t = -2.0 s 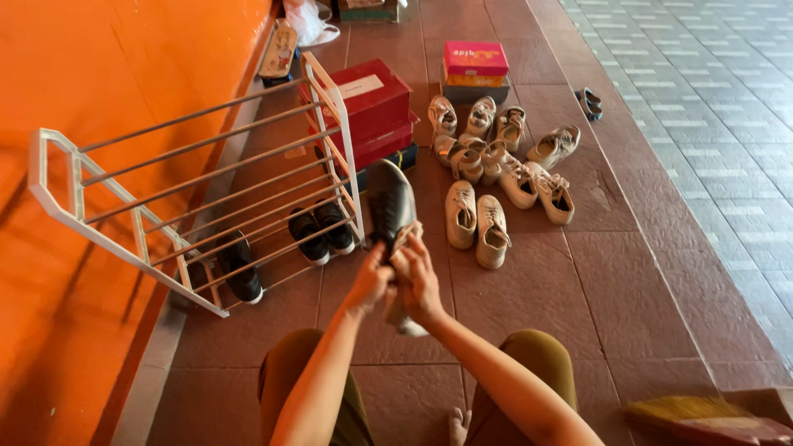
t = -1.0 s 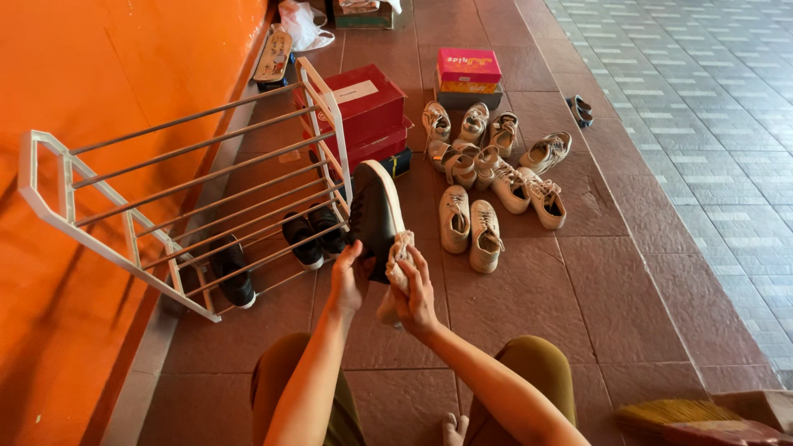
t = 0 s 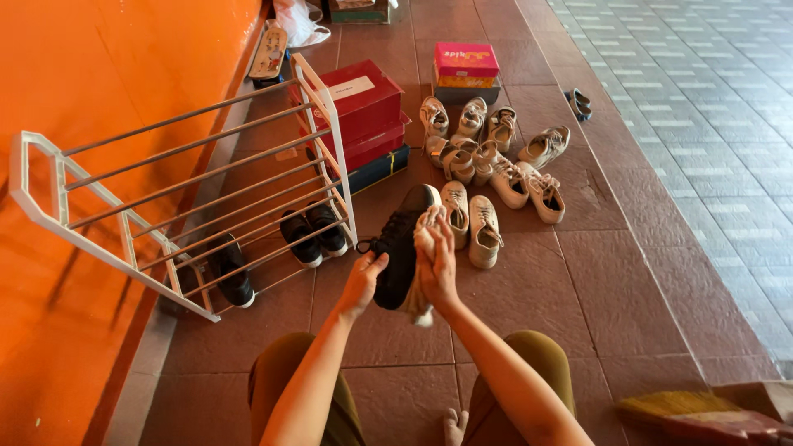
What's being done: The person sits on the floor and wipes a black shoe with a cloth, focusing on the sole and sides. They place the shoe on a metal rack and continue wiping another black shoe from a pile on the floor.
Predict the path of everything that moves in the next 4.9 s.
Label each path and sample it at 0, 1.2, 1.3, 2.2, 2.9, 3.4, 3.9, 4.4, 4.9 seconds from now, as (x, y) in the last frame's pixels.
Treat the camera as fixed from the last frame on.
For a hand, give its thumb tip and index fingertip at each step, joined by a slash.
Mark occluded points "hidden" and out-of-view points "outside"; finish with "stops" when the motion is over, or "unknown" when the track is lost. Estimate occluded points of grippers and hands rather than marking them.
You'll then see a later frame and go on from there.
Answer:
black sneaker with white sole: (404, 247) (405, 237) (389, 225) (374, 238) (381, 226) (402, 238) (422, 262) (410, 242) (391, 220)
beige wiping cloth: (424, 266) (418, 297) (407, 297) (408, 259) (398, 274) (417, 303) (450, 285) (422, 293) (401, 297)
left hand: (388, 254)/(398, 251) (398, 264)/(406, 260) (381, 253)/(400, 246) (334, 239)/(385, 229) (354, 240)/(387, 232) (387, 258)/(394, 269) (427, 296)/(408, 287) (416, 282)/(399, 283) (382, 249)/(398, 249)
right hand: (425, 244)/(435, 222) (412, 260)/(422, 234) (403, 277)/(407, 252) (395, 269)/(406, 251) (395, 281)/(395, 259) (406, 272)/(401, 247) (444, 232)/(446, 218) (428, 237)/(438, 215) (398, 271)/(415, 242)

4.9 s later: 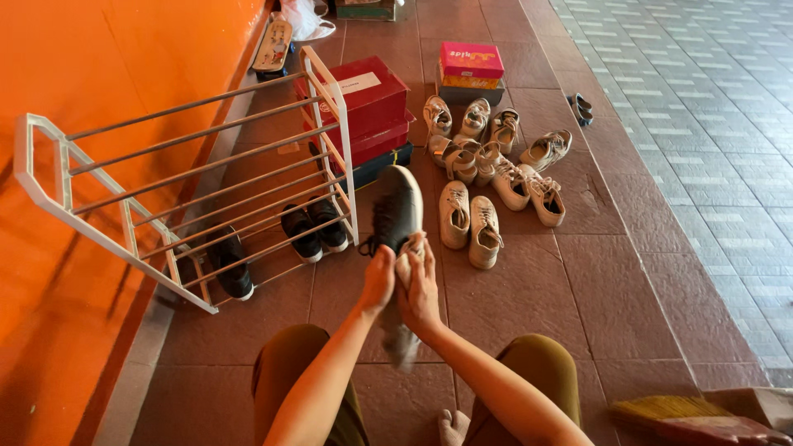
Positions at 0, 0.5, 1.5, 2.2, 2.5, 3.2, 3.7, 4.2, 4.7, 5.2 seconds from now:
black sneaker with white sole: (395, 221) (395, 250) (395, 259) (387, 257) (379, 257) (385, 263) (384, 242) (415, 248) (400, 229) (398, 212)
beige wiping cloth: (404, 297) (423, 268) (424, 249) (422, 241) (436, 263) (435, 249) (476, 257) (438, 271) (389, 275) (453, 258)
left hand: (386, 249)/(401, 249) (408, 251)/(411, 251) (386, 252)/(384, 227) (374, 237)/(369, 215) (368, 233)/(370, 218) (369, 242)/(362, 225) (360, 244)/(341, 221) (388, 252)/(369, 240) (362, 244)/(360, 245) (363, 236)/(368, 231)
right hand: (401, 272)/(419, 243) (407, 253)/(430, 226) (413, 249)/(415, 226) (412, 254)/(414, 232) (393, 281)/(405, 242) (422, 289)/(413, 250) (464, 254)/(475, 222) (455, 223)/(462, 215) (389, 274)/(384, 259) (458, 231)/(474, 219)

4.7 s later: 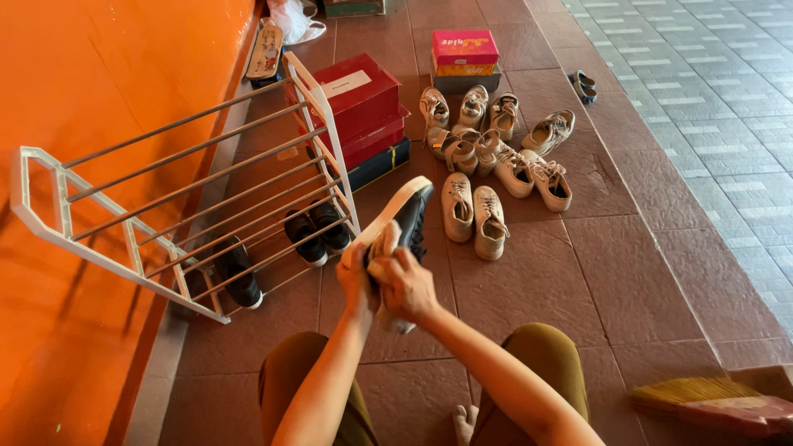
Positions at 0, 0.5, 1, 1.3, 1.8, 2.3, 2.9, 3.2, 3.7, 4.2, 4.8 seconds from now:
black sneaker with white sole: (396, 228) (392, 211) (389, 219) (377, 214) (405, 233) (410, 235) (409, 234) (421, 239) (422, 245) (429, 259) (416, 236)
beige wiping cloth: (388, 275) (452, 253) (397, 288) (420, 273) (417, 288) (434, 252) (428, 249) (459, 247) (459, 233) (468, 257) (461, 246)
left hand: (359, 246)/(358, 247) (358, 238)/(365, 232) (361, 241)/(365, 236) (351, 243)/(355, 238) (388, 253)/(373, 244) (394, 255)/(377, 239) (375, 246)/(371, 241) (389, 256)/(384, 245) (396, 265)/(387, 246) (399, 277)/(392, 252) (368, 254)/(391, 254)
right hand: (388, 274)/(381, 259) (455, 225)/(470, 212) (408, 281)/(394, 273) (420, 275)/(411, 266) (419, 256)/(410, 244) (437, 244)/(432, 226) (430, 250)/(422, 236) (464, 227)/(461, 200) (463, 230)/(455, 215) (484, 214)/(481, 204) (470, 217)/(454, 214)

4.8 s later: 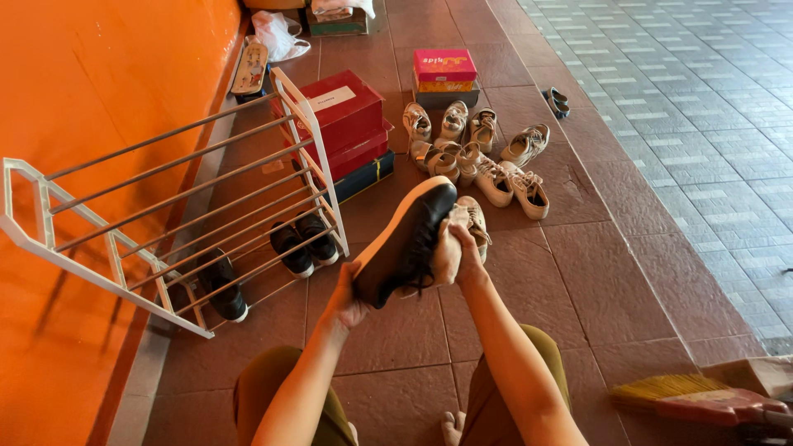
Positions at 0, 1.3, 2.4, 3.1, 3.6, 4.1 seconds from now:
black sneaker with white sole: (404, 242) (390, 256) (381, 259) (362, 249) (370, 248) (359, 253)
beige wiping cloth: (447, 250) (410, 243) (421, 269) (407, 275) (410, 289) (429, 282)
left hand: (357, 260)/(379, 260) (389, 255)/(372, 234) (363, 245)/(344, 233) (365, 249)/(341, 242) (366, 248)/(344, 242) (321, 233)/(313, 231)
right hand: (455, 222)/(441, 219) (412, 251)/(404, 227) (412, 262)/(402, 237) (389, 276)/(375, 266) (392, 275)/(388, 261) (420, 279)/(407, 249)

